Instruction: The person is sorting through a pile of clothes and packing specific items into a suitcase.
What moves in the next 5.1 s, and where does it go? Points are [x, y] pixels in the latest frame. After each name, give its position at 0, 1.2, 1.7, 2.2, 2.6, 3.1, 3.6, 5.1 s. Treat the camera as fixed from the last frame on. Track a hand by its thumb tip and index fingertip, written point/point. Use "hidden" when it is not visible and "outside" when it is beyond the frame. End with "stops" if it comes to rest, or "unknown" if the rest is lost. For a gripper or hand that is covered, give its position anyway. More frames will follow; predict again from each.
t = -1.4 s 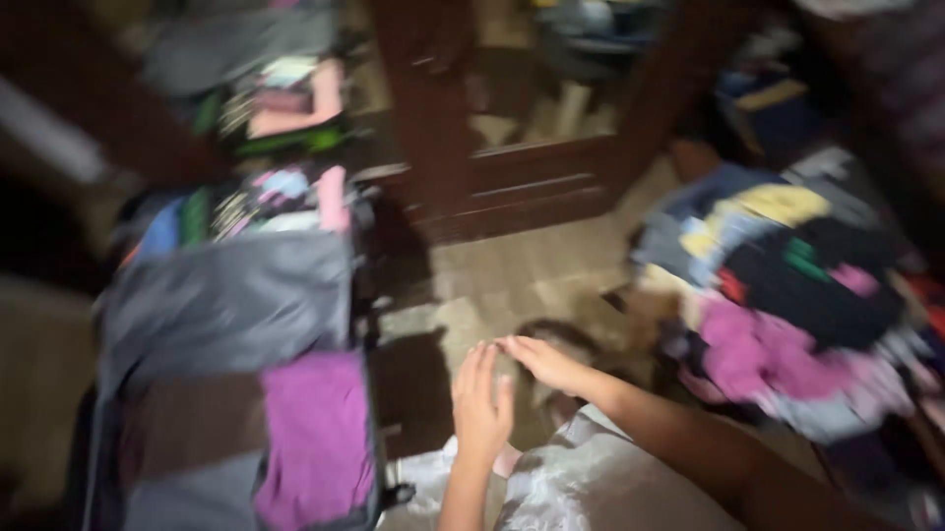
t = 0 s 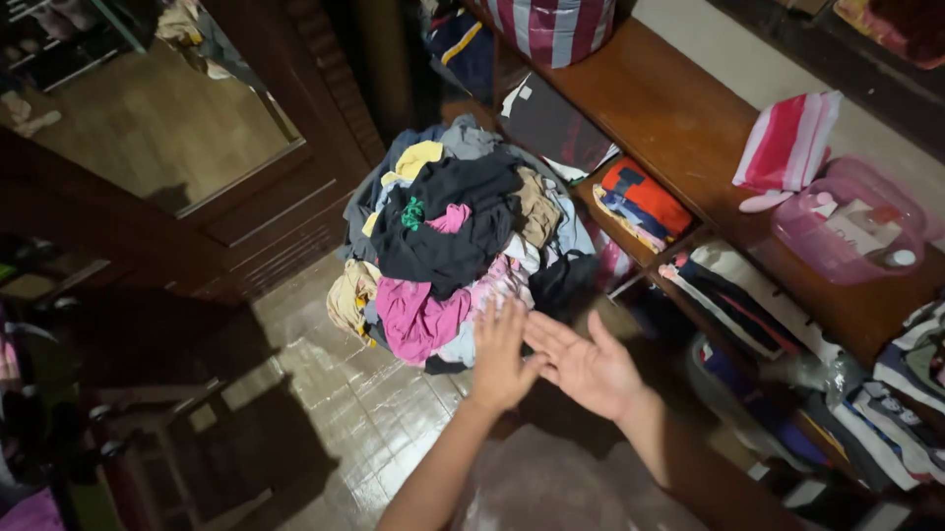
red and white striped plastic bag: [549, 27] [549, 27] [549, 27] [549, 27] [555, 30] [529, 52] [545, 48] outside
left hand: [547, 357]/[522, 307] [499, 160]/[490, 149] [524, 95]/[517, 80] outside [603, 31]/outside [581, 68]/[565, 32] [583, 83]/[559, 50] outside
right hand: [595, 314]/[533, 317] [540, 25]/[535, 22] outside outside outside outside outside outside

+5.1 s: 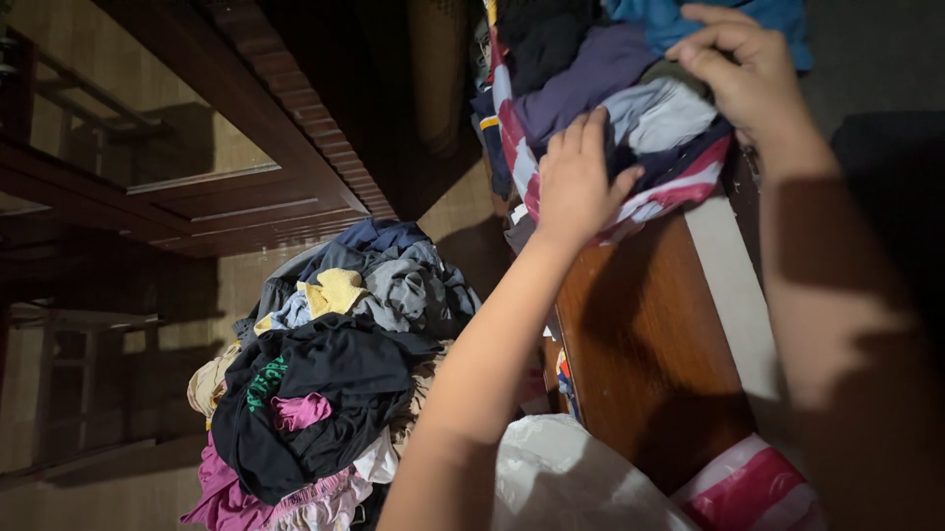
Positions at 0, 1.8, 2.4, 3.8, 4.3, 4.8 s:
blue denim shorts: [650, 118] [527, 174] [566, 203] [446, 340] [481, 336] [512, 297]
teal blue garment: [709, 22] [786, 46] hidden [706, 7] [742, 45] hidden
olive green garment: [672, 74] [669, 90] hidden [656, 106] [656, 106] hidden
left hand: [634, 163]/[602, 100] [428, 137]/[442, 155] [526, 174]/[535, 150] [386, 331]/[386, 293] [433, 311]/[435, 282] [476, 266]/[487, 210]
right hand: [674, 65]/[678, 48] [706, 20]/outside unknown

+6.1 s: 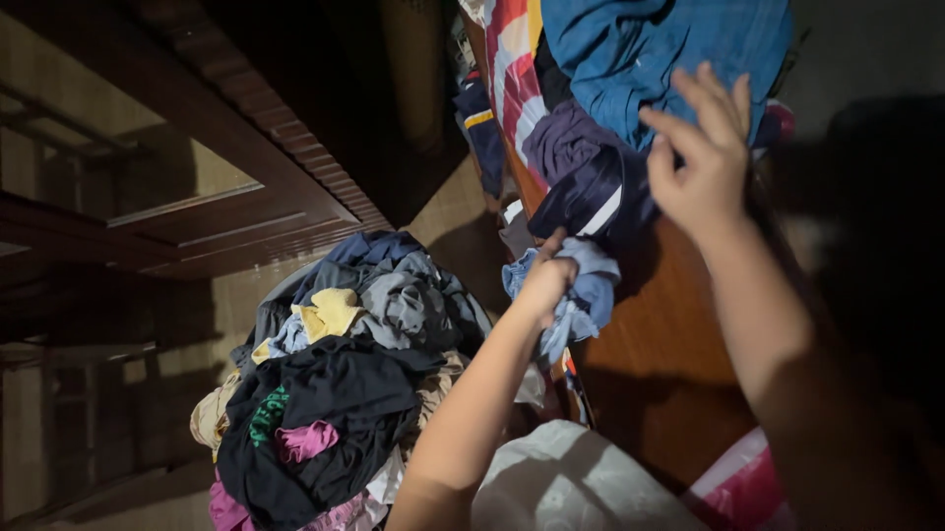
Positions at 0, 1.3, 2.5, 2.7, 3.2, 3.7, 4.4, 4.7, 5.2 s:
blue denim shorts: [576, 292] [557, 420] outside outside outside outside outside outside outside
left hand: [575, 275]/[570, 233] [515, 467]/[487, 414] outside outside outside outside outside outside outside
right hand: [660, 143]/[642, 124] [584, 387]/[550, 349] outside outside outside outside outside outside outside

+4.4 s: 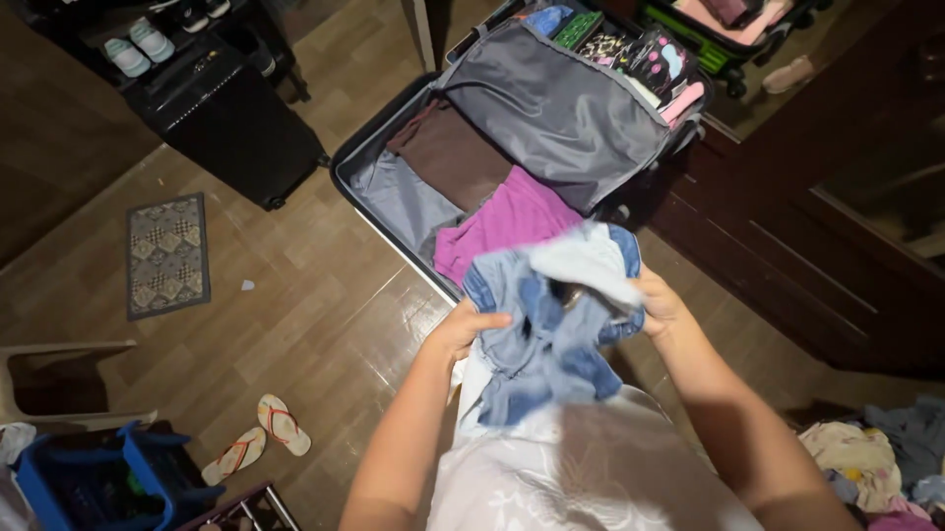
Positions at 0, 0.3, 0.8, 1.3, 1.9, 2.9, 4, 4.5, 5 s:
blue denim shorts: [549, 317] [537, 251] [519, 232] [517, 150] [530, 217] [566, 148] [586, 154] [554, 260] [553, 248]
left hand: [506, 310]/[506, 266] [411, 272]/[415, 254] [390, 246]/[402, 230] [380, 167]/[380, 131] [364, 186]/[396, 177] [364, 80]/[353, 57] [367, 153]/[366, 147] [417, 165]/[409, 173] [412, 174]/[410, 181]
right hand: [618, 276]/[602, 228] [665, 223]/[661, 200] [658, 210]/[655, 198] [678, 165]/[665, 137] [709, 179]/[695, 160] [785, 101]/[775, 82] [785, 185]/[790, 157] [698, 193]/[717, 193] [688, 195]/[693, 192]

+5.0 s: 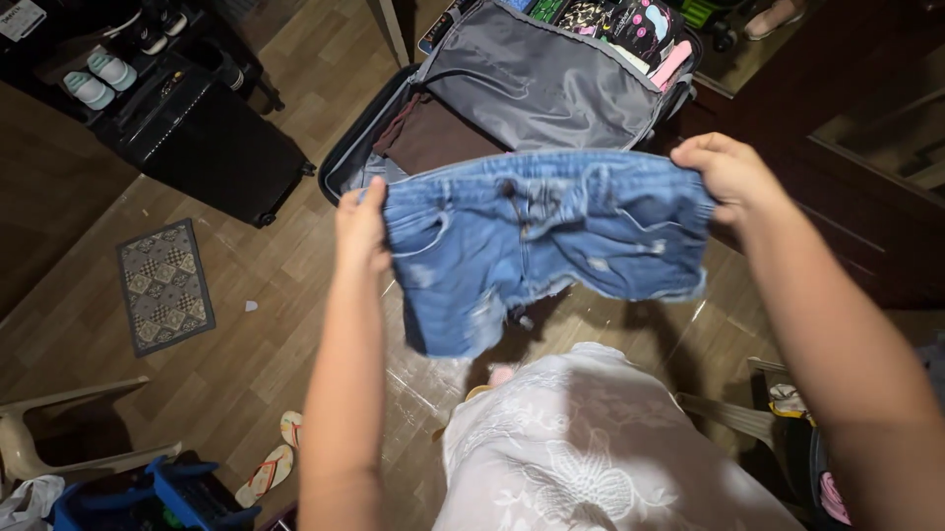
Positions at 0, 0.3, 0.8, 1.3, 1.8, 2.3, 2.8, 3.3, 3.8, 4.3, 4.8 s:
blue denim shorts: [539, 236] [545, 219] [550, 264] [526, 236] [525, 139] [471, 208] [486, 189] [486, 231] [492, 229] [493, 235] [496, 226]
left hand: [381, 181]/[381, 187] [510, 207]/[487, 210] [543, 284]/[539, 254] [481, 243]/[439, 169] [457, 247]/[449, 222] [425, 265]/[443, 237] [438, 260]/[436, 258] [493, 303]/[498, 299] [529, 291]/[528, 289] [534, 296]/[503, 243] [534, 294]/[500, 244]
right hand: [671, 160]/[676, 156] [606, 189]/[603, 175] [587, 275]/[569, 190] [573, 232]/[558, 196] [528, 152]/[535, 108] [551, 185]/[527, 155] [536, 157]/[530, 141] [546, 209]/[532, 186] [540, 206]/[532, 180] [514, 228]/[501, 199] [528, 253]/[509, 218]

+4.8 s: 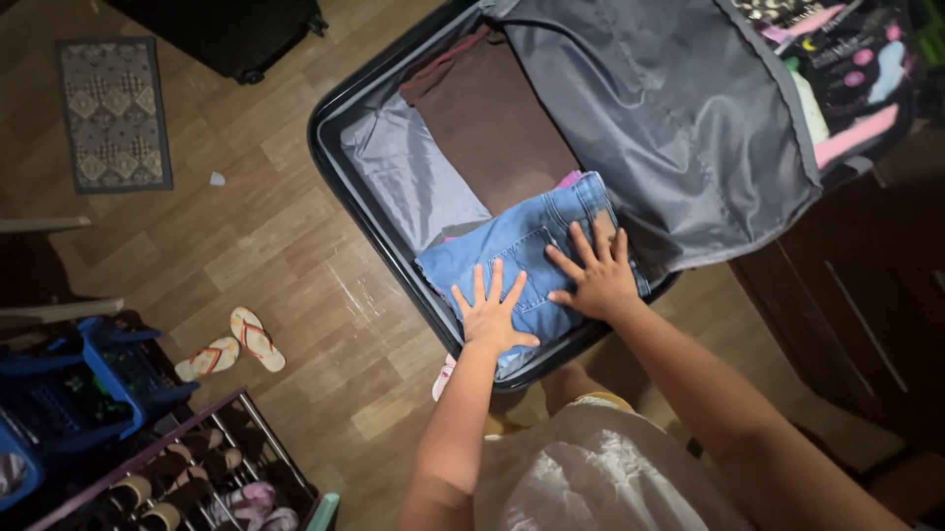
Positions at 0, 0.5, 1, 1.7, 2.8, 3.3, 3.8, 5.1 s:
blue denim shorts: [529, 268] [538, 245] stops
left hand: [534, 351]/[524, 274] [514, 349]/[511, 320] [566, 473]/[585, 456] outside outside outside outside outside
right hand: [550, 301]/[548, 249] [546, 313]/[566, 279] [579, 448]/[591, 425] outside outside outside outside outside

